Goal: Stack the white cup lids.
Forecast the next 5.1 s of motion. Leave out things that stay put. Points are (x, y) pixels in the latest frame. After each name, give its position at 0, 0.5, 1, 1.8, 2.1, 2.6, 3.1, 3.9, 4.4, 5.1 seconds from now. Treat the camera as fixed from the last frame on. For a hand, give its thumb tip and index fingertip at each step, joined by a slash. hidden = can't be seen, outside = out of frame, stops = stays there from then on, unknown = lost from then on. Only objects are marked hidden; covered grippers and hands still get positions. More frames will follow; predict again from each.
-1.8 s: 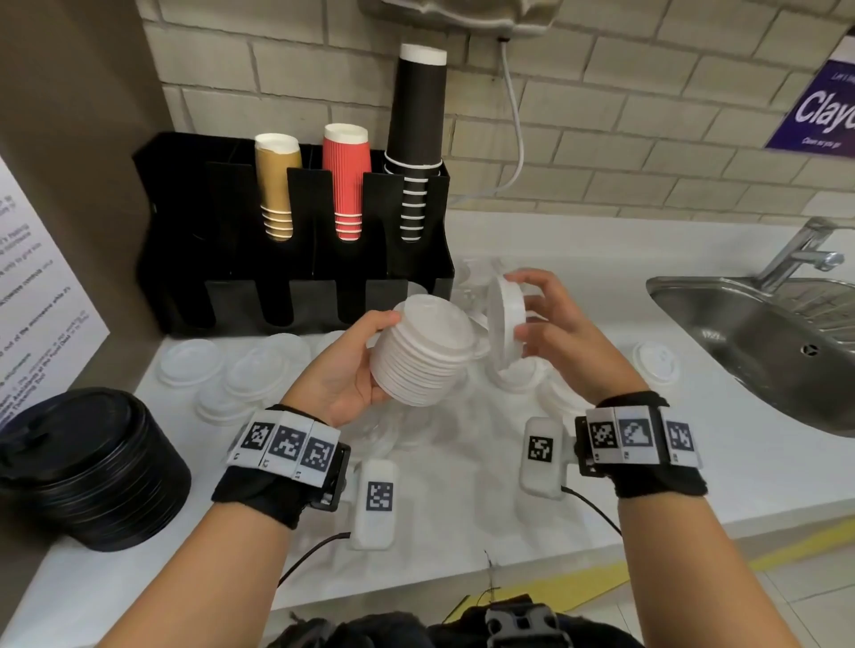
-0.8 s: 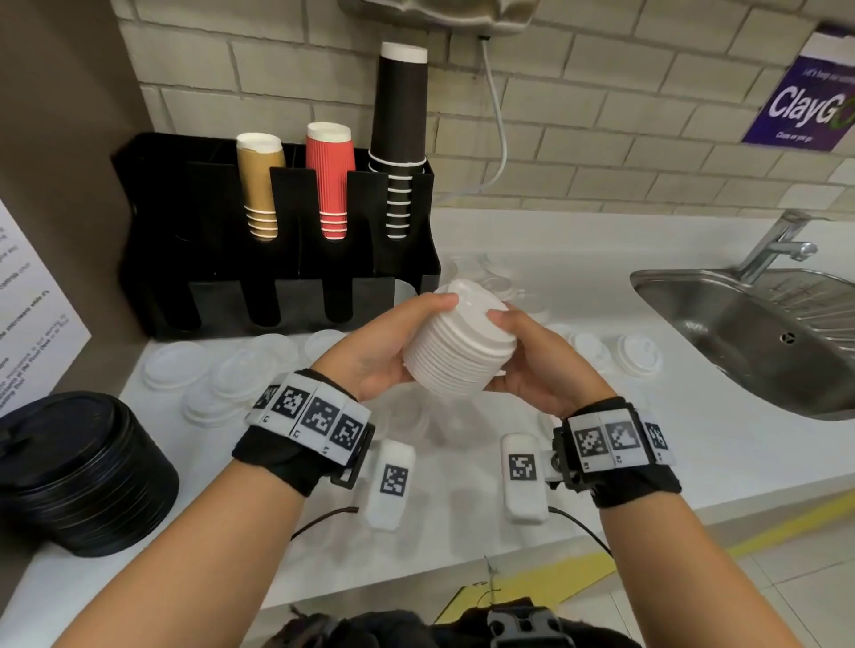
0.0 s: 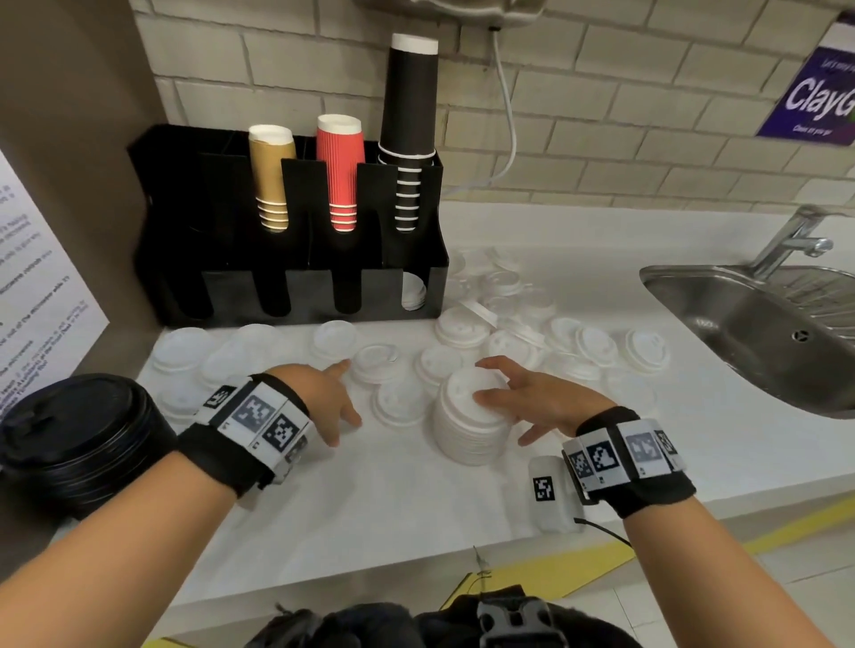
stack of white cup lids: (472, 421) (426, 409) (419, 406) (421, 408) (421, 407) (420, 406) (413, 404) (413, 410) (420, 402) (423, 399)
white cup lid: (474, 393) (429, 384) (422, 383) (424, 385) (424, 384) (425, 384) (411, 380) hidden hidden hidden
white cup lid: hidden hidden hidden hidden hidden (565, 423) (456, 368) (412, 381) (422, 378) (424, 373)
white cup lid: hidden hidden hidden (576, 413) (486, 406) stops
left hand: (334, 439)/(361, 416) (354, 388)/(364, 357) (427, 428)/(424, 347) (433, 429)/(429, 353) (432, 428)/(428, 351) (430, 428)/(429, 352) (422, 431)/(404, 324) (419, 430)/(411, 356) (421, 421)/(420, 372) (423, 418)/(416, 355)
right hand: (475, 394)/(472, 367) (427, 380)/(432, 354) (562, 322)/(546, 324) (579, 438)/(616, 405) (524, 418)/(567, 380) (560, 427)/(597, 373) (449, 383)/(449, 348) (405, 408)/(395, 356) (555, 392)/(588, 390) (536, 406)/(559, 340)

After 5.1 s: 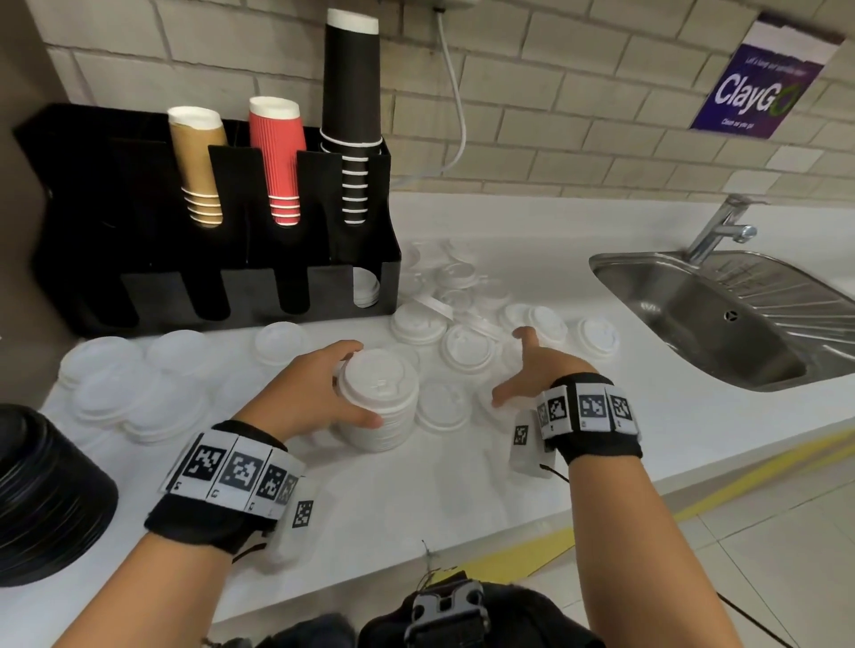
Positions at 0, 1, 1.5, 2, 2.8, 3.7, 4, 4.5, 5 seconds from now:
white cup lid: (517, 358) (373, 379) (382, 377) (381, 378) hidden hidden hidden hidden hidden
white cup lid: (582, 378) (582, 378) (578, 377) (574, 376) (375, 374) (381, 373) stops
left hand: (379, 423)/(369, 357) (382, 432)/(357, 329) (383, 424)/(378, 371) (383, 424)/(379, 369) (388, 423)/(339, 310) (392, 419)/(378, 370) stops
right hand: (494, 401)/(515, 332) (366, 407)/(355, 352) (561, 348)/(558, 326) (566, 387)/(568, 361) (366, 397)/(356, 347) (459, 319)/(477, 314) (465, 316)/(485, 300) (491, 340)/(505, 302) (462, 356)/(457, 311)

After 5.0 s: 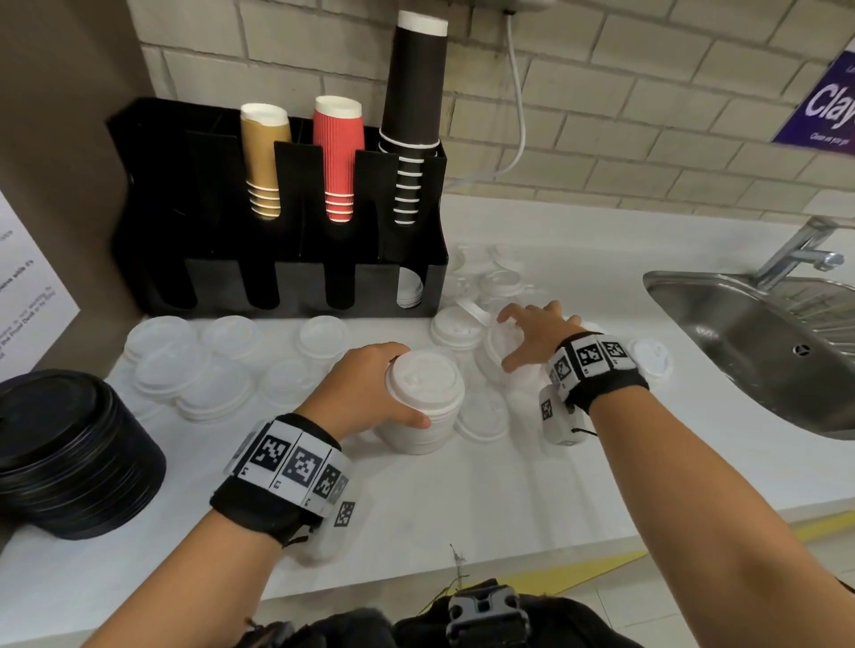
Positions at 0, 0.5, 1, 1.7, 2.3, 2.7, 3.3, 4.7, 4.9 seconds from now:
white cup lid: (504, 345) (452, 340) (420, 375) (423, 374) (423, 374) (415, 379) hidden hidden hidden
white cup lid: hidden hidden hidden hidden (489, 305) (453, 351) (427, 375) (430, 372) (431, 370)
white cup lid: hidden hidden hidden hidden hidden hidden hidden (475, 319) (451, 330)
left hand: (430, 423)/(419, 371) (431, 422)/(420, 359) (433, 423)/(395, 315) (434, 419)/(420, 363) (434, 419)/(420, 361) (436, 422)/(403, 327) (434, 424)/(407, 339) (440, 416)/(424, 361) (443, 417)/(423, 351)
right hand: (502, 367)/(500, 320) (458, 358)/(451, 313) (411, 397)/(404, 341) (446, 343)/(456, 298) (477, 294)/(471, 281) (449, 369)/(446, 325) (416, 404)/(407, 352) (461, 303)/(458, 298) (453, 323)/(444, 305)

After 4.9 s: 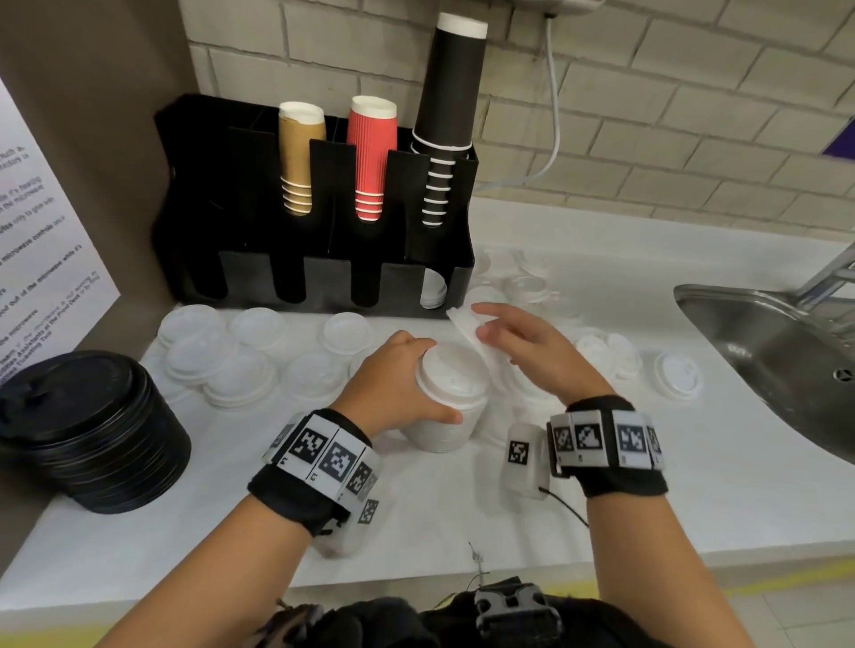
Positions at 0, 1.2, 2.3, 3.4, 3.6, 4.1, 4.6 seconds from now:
white cup lid: (476, 334) (456, 370) (456, 370) (457, 369) (457, 370) hidden hidden
white cup lid: (677, 374) (677, 374) (672, 369) (660, 370) (601, 328) (471, 362) (460, 361)
left hand: (463, 420)/(446, 353) (463, 420)/(452, 362) (460, 419)/(456, 359) (460, 419)/(455, 358) (461, 419)/(454, 347) (466, 419)/(425, 308) (465, 419)/(454, 343)
right hand: (478, 327)/(469, 308) (476, 374)/(483, 335) (654, 382)/(685, 374) (657, 354)/(681, 347) (596, 302)/(604, 294) (449, 376)/(446, 332) (437, 392)/(437, 339)

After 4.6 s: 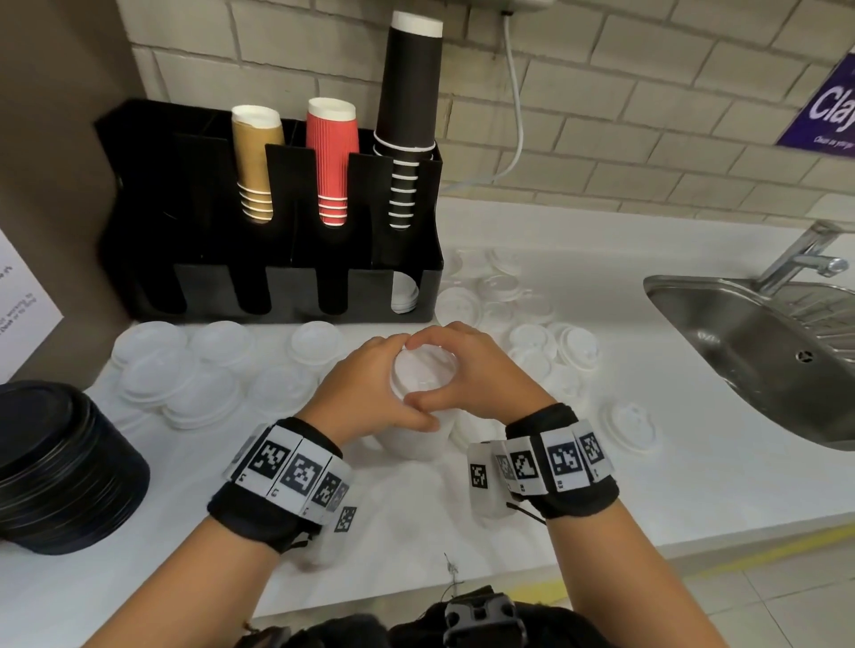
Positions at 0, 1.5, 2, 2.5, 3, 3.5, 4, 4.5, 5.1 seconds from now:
white cup lid: hidden hidden hidden (446, 322) (427, 370) stops
white cup lid: hidden hidden hidden hidden (575, 344) (575, 344) (574, 341) (572, 336) (559, 300)
left hand: (437, 426)/(424, 348) (435, 421)/(421, 357) (435, 419)/(420, 356) (438, 422)/(421, 352) (436, 422)/(398, 308) (440, 425)/(424, 353) (437, 419)/(425, 353) (441, 419)/(427, 353) (438, 421)/(425, 346)
right hand: (408, 401)/(405, 345) (445, 312)/(451, 295) (436, 291)/(460, 274) (447, 316)/(440, 294) (420, 390)/(412, 351) (419, 405)/(415, 359) (563, 342)/(572, 329) (562, 349)/(558, 315) (543, 297)/(561, 272)

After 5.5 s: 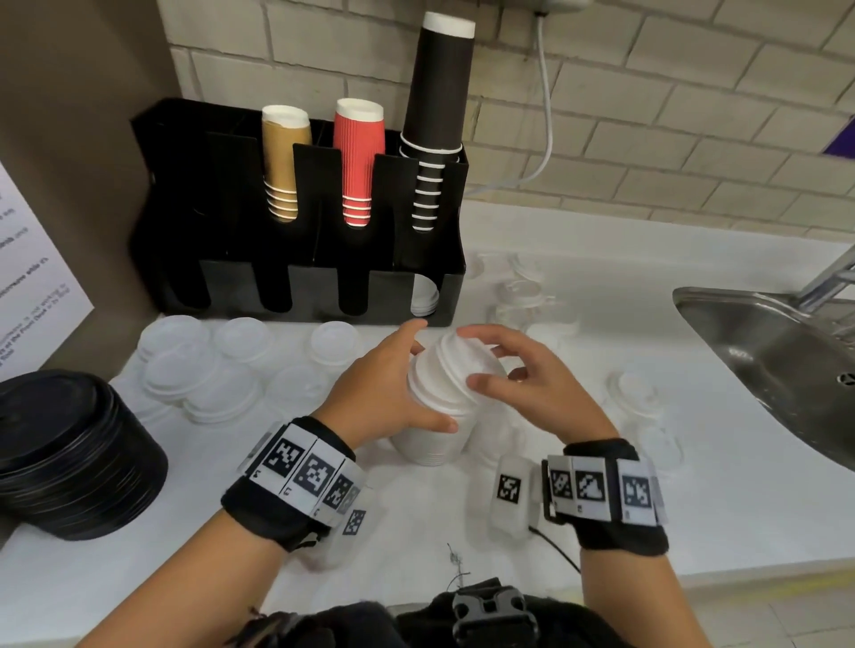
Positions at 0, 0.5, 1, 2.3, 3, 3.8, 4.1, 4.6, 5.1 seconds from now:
stack of white cup lids: (437, 412) (435, 412) (438, 410) (442, 406) (436, 413) (439, 410) (444, 394) (447, 387) (445, 386)
white cup lid: (464, 365) (446, 376) (450, 375) (454, 373) hidden hidden hidden hidden hidden
white cup lid: hidden hidden hidden (544, 283) (458, 373) (455, 373) (454, 360) stops
white cup lid: hidden hidden hidden hidden (532, 268) (532, 268) (532, 268) (516, 259) (503, 251)
left hand: (458, 429)/(430, 320) (457, 427)/(406, 296) (460, 431)/(441, 340) (453, 430)/(443, 357) (457, 431)/(421, 309) (461, 419)/(464, 339) (462, 407)/(465, 332) stops
right hand: (467, 380)/(459, 336) (434, 398)/(425, 348) (438, 413)/(440, 364) (539, 281)/(554, 262) (456, 390)/(442, 337) (452, 402)/(436, 349) (543, 250)/(535, 246) (500, 291)/(496, 271) (498, 282)/(494, 228)

